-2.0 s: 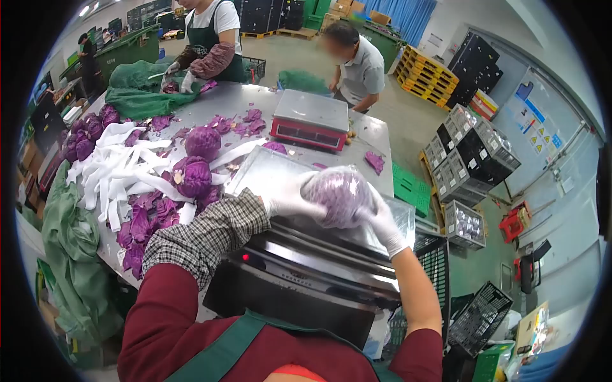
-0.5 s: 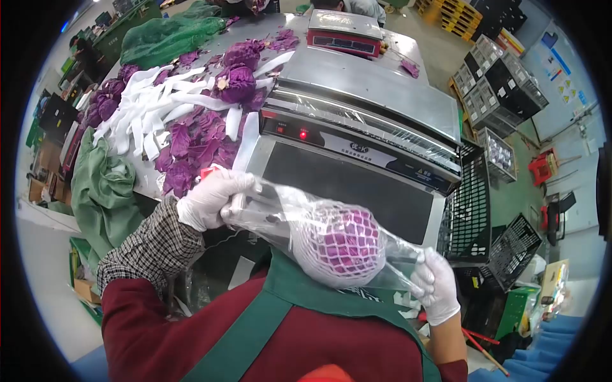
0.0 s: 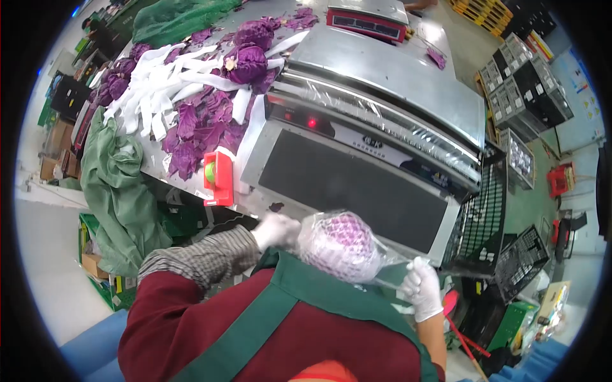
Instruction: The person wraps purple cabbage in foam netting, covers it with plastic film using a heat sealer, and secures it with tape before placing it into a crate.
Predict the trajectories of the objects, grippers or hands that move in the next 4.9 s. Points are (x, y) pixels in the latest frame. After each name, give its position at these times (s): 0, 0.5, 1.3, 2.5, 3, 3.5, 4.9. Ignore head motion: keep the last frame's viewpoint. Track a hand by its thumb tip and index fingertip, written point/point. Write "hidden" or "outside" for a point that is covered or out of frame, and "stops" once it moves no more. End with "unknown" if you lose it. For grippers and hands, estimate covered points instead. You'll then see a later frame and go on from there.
purple cabbage in foam net and film: (338, 246) (330, 255) (188, 346) (225, 319) (219, 290) (171, 256) (205, 234)
left hand: (299, 226)/(296, 232) (336, 244)/(343, 257) (167, 348)/(189, 341) (191, 322)/(219, 288) (201, 282)/(216, 251) (159, 241)/(177, 223) (203, 216)/(212, 207)
right hand: (418, 259)/(413, 269) (411, 271)/(404, 279) (187, 285)/(193, 282) (211, 280)/(223, 272) (203, 244)/(215, 239) (180, 202)/(183, 206) (209, 198)/(214, 198)

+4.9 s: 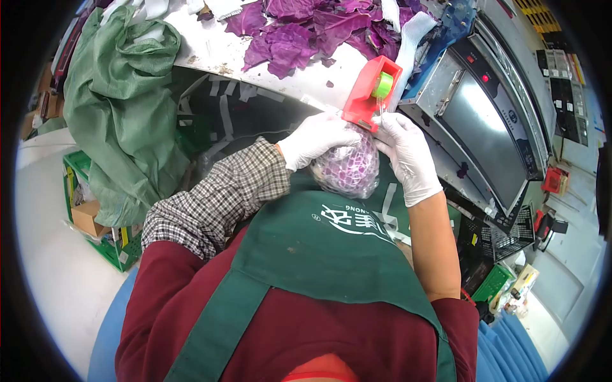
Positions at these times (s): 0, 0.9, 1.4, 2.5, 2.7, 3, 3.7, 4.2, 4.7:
purple cabbage in foam net and film: (345, 164) (335, 167) (341, 166) (369, 182) (369, 179) (366, 180) (358, 175) (354, 173) (350, 168)
red tape dispenser: (373, 93) (371, 91) (371, 91) (359, 99) (353, 102) (350, 96) (353, 104) (354, 100) (347, 100)
left hand: (353, 139)/(355, 126) (358, 141)/(363, 138) (356, 137)/(365, 134) (382, 171)/(382, 154) (381, 169)/(379, 152) (381, 172)/(376, 155) (371, 163)/(360, 148) (366, 156)/(370, 136) (357, 153)/(359, 142)
right hand: (382, 117)/(377, 116) (358, 157)/(360, 158) (356, 161)/(362, 164) (388, 135)/(376, 121) (377, 140)/(369, 120) (369, 132)/(364, 120) (372, 147)/(366, 126) (362, 145)/(369, 128) (353, 143)/(363, 126)

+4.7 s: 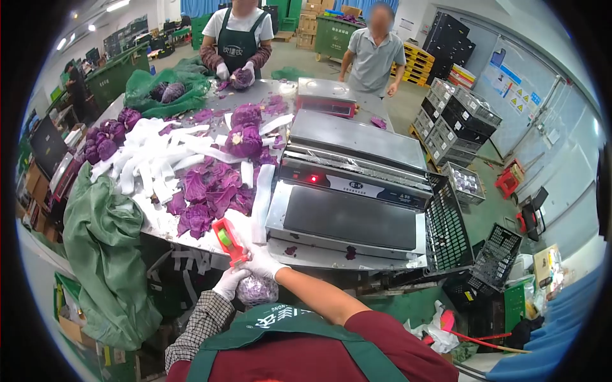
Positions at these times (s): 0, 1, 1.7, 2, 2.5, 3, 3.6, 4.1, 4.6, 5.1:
purple cabbage in foam net and film: (257, 288) (260, 292) (415, 268) (453, 250) (440, 252) (429, 243) (422, 221) hidden hidden hidden
left hand: (247, 272)/(250, 266) (256, 287)/(257, 273) (428, 262)/(427, 235) (464, 207)/(445, 197) (461, 214)/(452, 212) (450, 219)/(441, 216) (424, 236)/(418, 225) (215, 239)/(213, 233) (226, 231)/(222, 226) (204, 224)/(203, 215)
right hand: (239, 265)/(245, 254) (263, 270)/(269, 253) (448, 260)/(412, 252) (472, 247)/(458, 245) (444, 243)/(448, 247) (432, 236)/(438, 237) (436, 220)/(435, 222) (273, 234)/(267, 230) (233, 229)/(232, 226) (231, 227)/(232, 221)

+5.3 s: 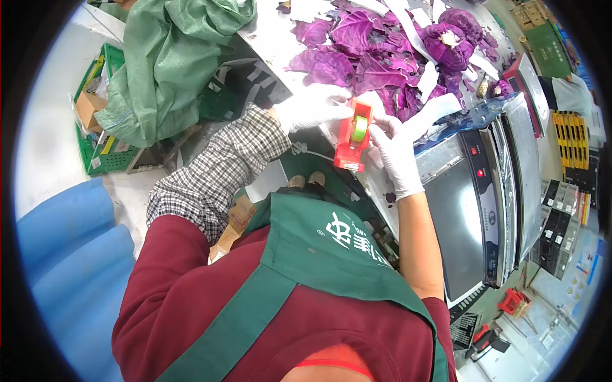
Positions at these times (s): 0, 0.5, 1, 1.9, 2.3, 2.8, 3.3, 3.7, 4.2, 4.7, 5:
red tape dispenser: (355, 135) (354, 135) (375, 111) stops
white foam net sleeve: hidden hidden hidden hidden outside (279, 23) (396, 21) (436, 4) (483, 7) (465, 30) (461, 40)
left hand: (349, 112)/(351, 96) (345, 107)/(348, 102) (387, 82)/(391, 94) outside unknown
right hand: (370, 128)/(374, 119) (383, 119)/(378, 115) (402, 101)/(391, 99) (360, 9)/(358, 11) outside outside outside (487, 12)/(484, 14) (522, 19)/(515, 15) (498, 44)/(495, 49) (476, 48)/(468, 49)

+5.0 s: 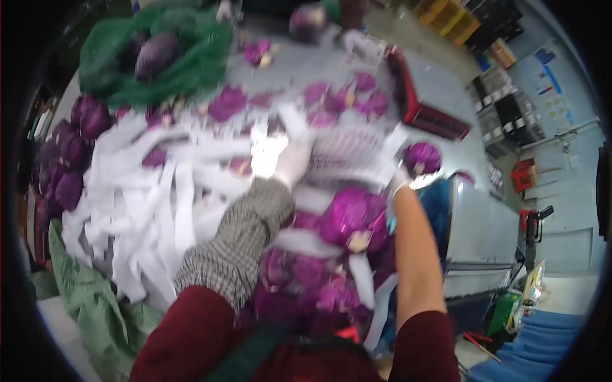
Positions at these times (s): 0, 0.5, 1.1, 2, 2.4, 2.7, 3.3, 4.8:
purple cabbage: (348, 151) (290, 342) outside outside outside outside outside (527, 299)
white foam net sleeve: (348, 156) (278, 332) outside outside outside outside outside (526, 297)
left hand: (311, 138)/(302, 143) (203, 262)/(270, 260) outside outside outside outside outside (544, 305)/(547, 281)
right hand: (369, 143)/(359, 146) (353, 366)/(330, 331) outside outside outside outside outside (546, 275)/(544, 271)

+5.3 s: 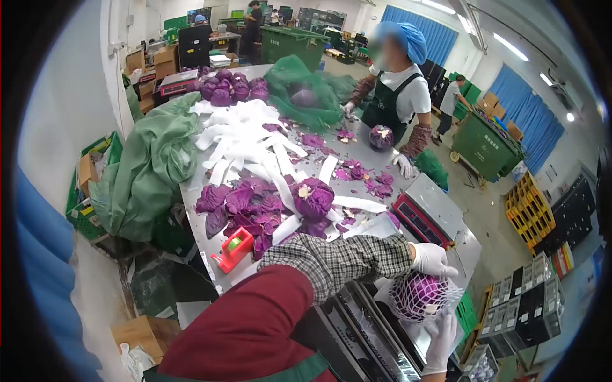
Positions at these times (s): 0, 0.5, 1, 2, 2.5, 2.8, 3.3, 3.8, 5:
purple cabbage: (419, 294) (422, 306) (427, 297) (427, 297) (436, 289) (373, 368) (313, 378) (309, 379) outside
white foam net sleeve: (421, 296) (424, 308) (428, 298) (428, 298) (436, 289) (372, 368) (312, 377) (308, 378) outside
clear plastic film sheet: hidden hidden (377, 325) (438, 309) (431, 297) (376, 363) (330, 368) (302, 377) outside
left hand: (451, 276)/(438, 274) (436, 304)/(446, 274) (368, 285)/(367, 271) (419, 223)/(429, 230) (425, 293)/(438, 258) (390, 328)/(378, 337) (279, 354)/(280, 357) (262, 318)/(261, 327) (288, 374)/outside
right hand: (448, 316)/(447, 307) (437, 323)/(434, 315) outside (513, 342)/(512, 337) (442, 309)/(454, 289) (419, 378)/(395, 363) outside outside outside

